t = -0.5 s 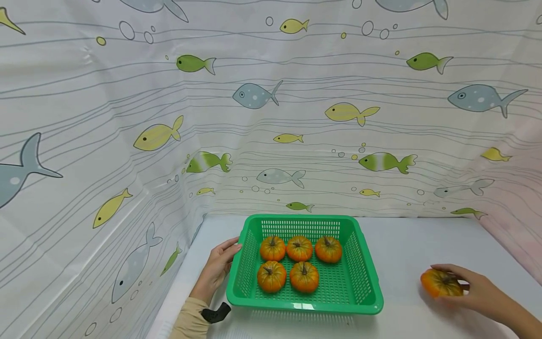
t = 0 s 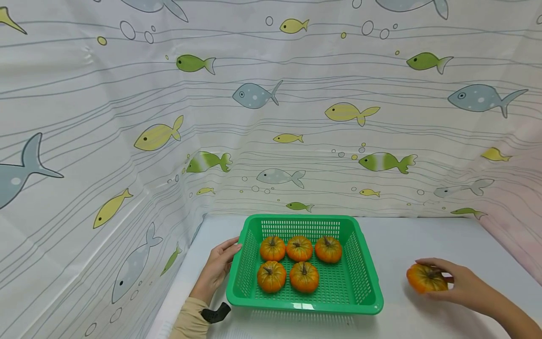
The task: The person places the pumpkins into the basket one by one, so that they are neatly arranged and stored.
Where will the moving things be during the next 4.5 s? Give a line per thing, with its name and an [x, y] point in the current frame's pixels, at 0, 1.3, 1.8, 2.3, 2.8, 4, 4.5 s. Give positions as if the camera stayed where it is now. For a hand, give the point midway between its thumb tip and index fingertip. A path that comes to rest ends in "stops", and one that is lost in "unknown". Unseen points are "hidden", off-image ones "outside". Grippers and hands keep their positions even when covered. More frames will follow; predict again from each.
small orange pumpkin: [426, 279] [397, 260] [381, 257] [365, 255] [351, 258] [335, 272] [334, 278]
right hand: [417, 280] [385, 262] [370, 259] [355, 260] [340, 263] [328, 277] [326, 283]

